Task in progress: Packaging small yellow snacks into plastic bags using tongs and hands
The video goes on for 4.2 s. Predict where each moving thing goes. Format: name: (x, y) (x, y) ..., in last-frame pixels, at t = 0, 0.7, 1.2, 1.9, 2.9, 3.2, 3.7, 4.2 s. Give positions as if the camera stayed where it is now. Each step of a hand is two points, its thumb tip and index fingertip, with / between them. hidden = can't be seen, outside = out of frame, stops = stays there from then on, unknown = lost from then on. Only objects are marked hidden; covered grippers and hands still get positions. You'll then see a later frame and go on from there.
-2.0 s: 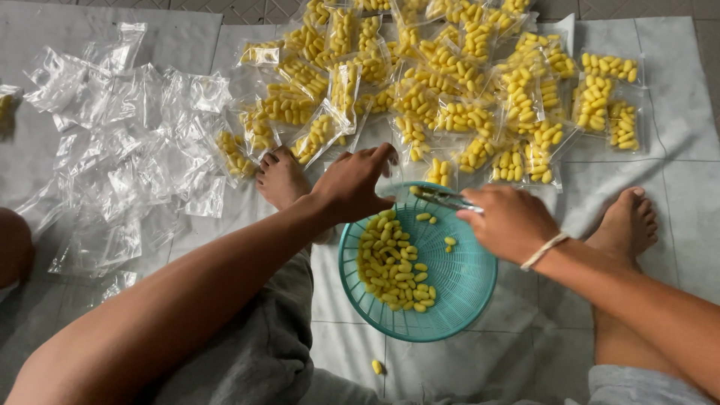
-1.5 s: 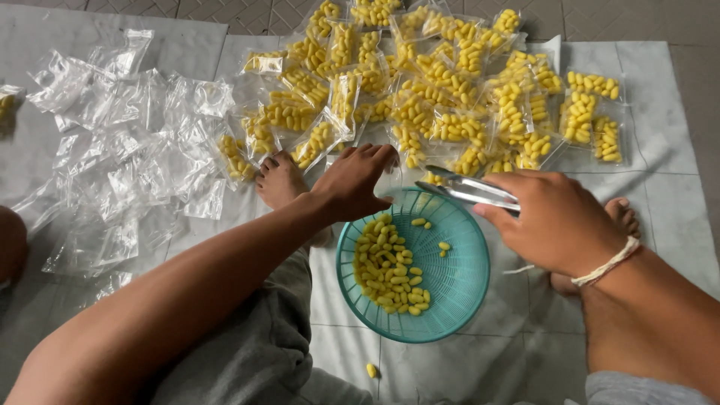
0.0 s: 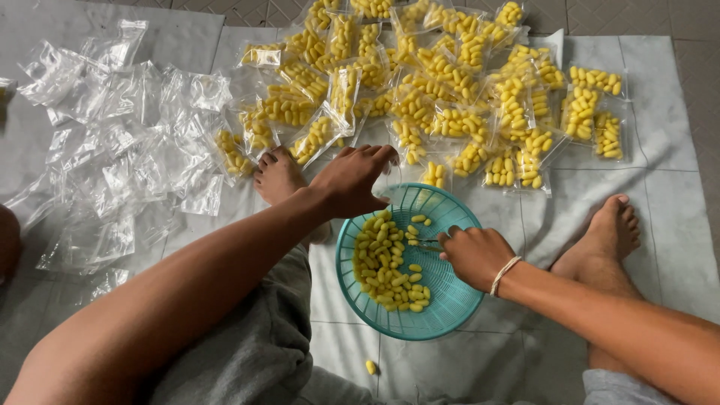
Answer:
metal tongs: (434, 244) (454, 181) (427, 254) (422, 246) (472, 182) (430, 237) (445, 203) (423, 219)
small clear plastic bag: (386, 183) (381, 179) (384, 183) (380, 182) (375, 180) (376, 178) (368, 181) (411, 223)
left hand: (388, 204)/(395, 165) (381, 205)/(385, 155) (384, 202)/(391, 164) (378, 202)/(387, 163) (374, 205)/(380, 157) (374, 199)/(380, 161) (368, 198)/(374, 160) (416, 227)/(432, 190)
right hand: (445, 255)/(446, 241) (457, 200)/(459, 163) (434, 269)/(442, 257) (436, 257)/(437, 242) (474, 203)/(478, 173) (453, 245)/(447, 230) (461, 218)/(460, 193) (425, 227)/(431, 207)

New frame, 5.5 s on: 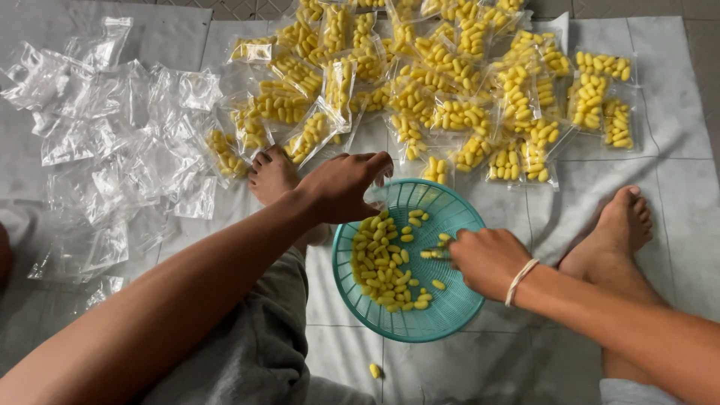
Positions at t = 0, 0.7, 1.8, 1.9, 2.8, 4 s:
metal tongs: (443, 254) (457, 211) (521, 242) (467, 239) (551, 191) (430, 250)
small clear plastic bag: (379, 194) (410, 213) (418, 199) (419, 201) (421, 196) (430, 195)
left hand: (377, 209)/(385, 174) (408, 235)/(424, 194) (431, 221)/(425, 184) (433, 221)/(428, 186) (427, 218)/(436, 169) (441, 213)/(438, 173)
right hand: (464, 263)/(463, 258) (459, 234)/(459, 197) (526, 256)/(563, 246) (468, 254)/(489, 235) (556, 217)/(568, 174) (437, 268)/(454, 251)

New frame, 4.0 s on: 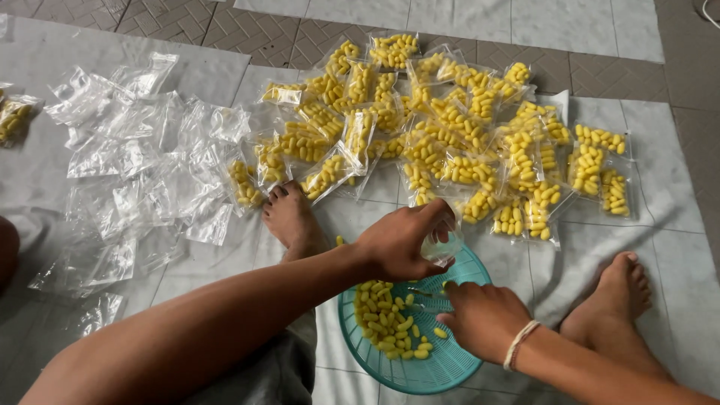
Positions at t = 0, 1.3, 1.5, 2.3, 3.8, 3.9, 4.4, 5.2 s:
metal tongs: (434, 299) (472, 270) (495, 275) (434, 304) (482, 286) (449, 303) hidden hidden
small clear plastic bag: (441, 246) (451, 278) (450, 271) (437, 252) (425, 243) stops
left hand: (450, 265)/(450, 226) (460, 291)/(465, 256) (456, 286)/(465, 247) (442, 269)/(446, 231) (431, 264)/(433, 225) stops
right hand: (440, 319)/(458, 303) (475, 290)/(491, 263) (500, 303)/(521, 266) (443, 319)/(461, 311) (483, 301)/(505, 296) (456, 319)/(468, 307) (425, 328)/(432, 330) (408, 326)/(413, 319)

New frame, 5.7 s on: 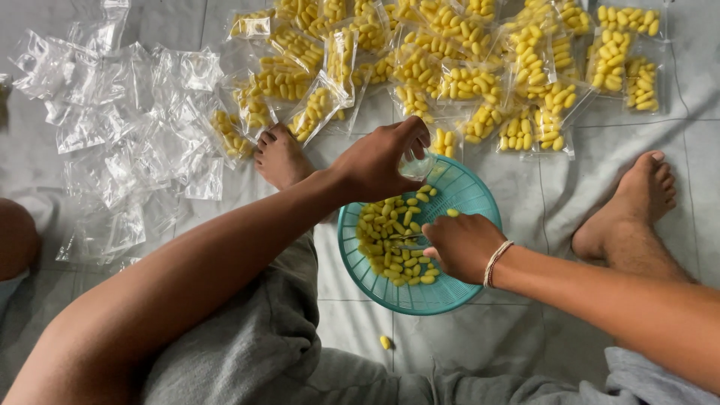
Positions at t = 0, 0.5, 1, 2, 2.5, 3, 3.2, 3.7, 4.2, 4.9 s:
metal tongs: (416, 241) (456, 194) (519, 121) (488, 169) (431, 230) (418, 231) (423, 221) (519, 140) (473, 186) (438, 244)
small clear plastic bag: (415, 166) (413, 166) (403, 156) (426, 176) (415, 163) (422, 171) (418, 166) (410, 159) (440, 199) (421, 171)
left hand: (425, 181)/(426, 144) (423, 182)/(426, 145) (420, 176)/(412, 137) (440, 197)/(439, 151) (428, 175)/(426, 138) (433, 183)/(434, 144) (428, 178)/(429, 140) (426, 177)/(418, 140) (447, 210)/(453, 174) (433, 180)/(430, 149)
right hand: (430, 253)/(437, 239) (429, 259)/(433, 250) (530, 139)/(539, 114) (489, 185)/(507, 191) (444, 242)/(455, 227) (438, 241)/(440, 236) (439, 232)/(448, 219) (525, 165)/(536, 122) (466, 205)/(477, 167) (451, 260)/(456, 240)

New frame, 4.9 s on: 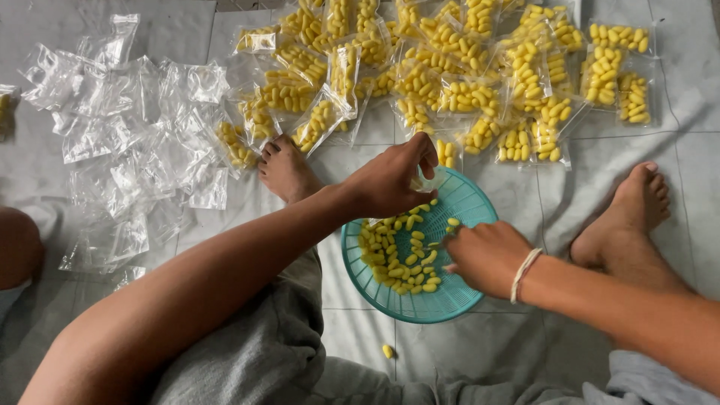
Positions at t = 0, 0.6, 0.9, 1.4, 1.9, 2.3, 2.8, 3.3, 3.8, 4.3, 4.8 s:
metal tongs: (440, 254) (462, 230) (476, 215) (480, 198) (473, 215) (509, 189) (489, 210) (475, 225) (504, 196) (529, 185) (515, 187)
small clear plastic bag: (424, 183) (425, 183) (414, 178) (432, 200) (450, 224) (422, 198) (407, 192) (395, 190) (407, 212) (401, 221) (397, 212)
left hand: (436, 191)/(433, 162) (436, 194)/(435, 162) (422, 193)/(424, 158) (416, 218)/(443, 191) (436, 231)/(463, 207) (418, 215)/(441, 182) (422, 195)/(421, 154) (411, 186)/(424, 159) (424, 218)/(444, 196) (431, 211)/(447, 203) (444, 183)/(442, 197)
right hand: (453, 270)/(458, 250) (438, 268)/(448, 259) (496, 235)/(491, 206) (510, 223)/(512, 176) (487, 229)/(505, 202) (518, 216)/(532, 164) (451, 268)/(462, 262) (484, 232)/(483, 222) (518, 209)/(511, 183) (535, 203)/(542, 177) (518, 197)/(538, 191)

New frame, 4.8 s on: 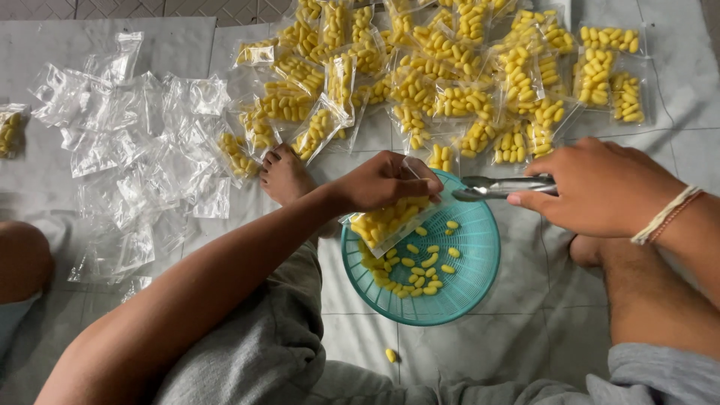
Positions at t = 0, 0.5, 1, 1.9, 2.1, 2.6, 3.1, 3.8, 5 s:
metal tongs: (509, 188) (458, 220) (435, 243) stops
small clear plastic bag: (394, 216) (400, 208) (456, 174) (642, 149) (628, 187) (587, 191) (555, 171) (581, 152) (501, 220)
left hand: (439, 186)/(438, 200) (440, 170)/(441, 176) (446, 119)/(466, 124) outside outside (641, 90)/(648, 111) (606, 93)/(621, 95) (584, 111)/(581, 127) (528, 174)/(539, 87)
right hand: (512, 197)/(532, 191) (466, 229)/(472, 219) (499, 134)/(500, 122) outside outside outside (695, 82)/(689, 100) (652, 114)/(642, 112) (559, 171)/(546, 175)

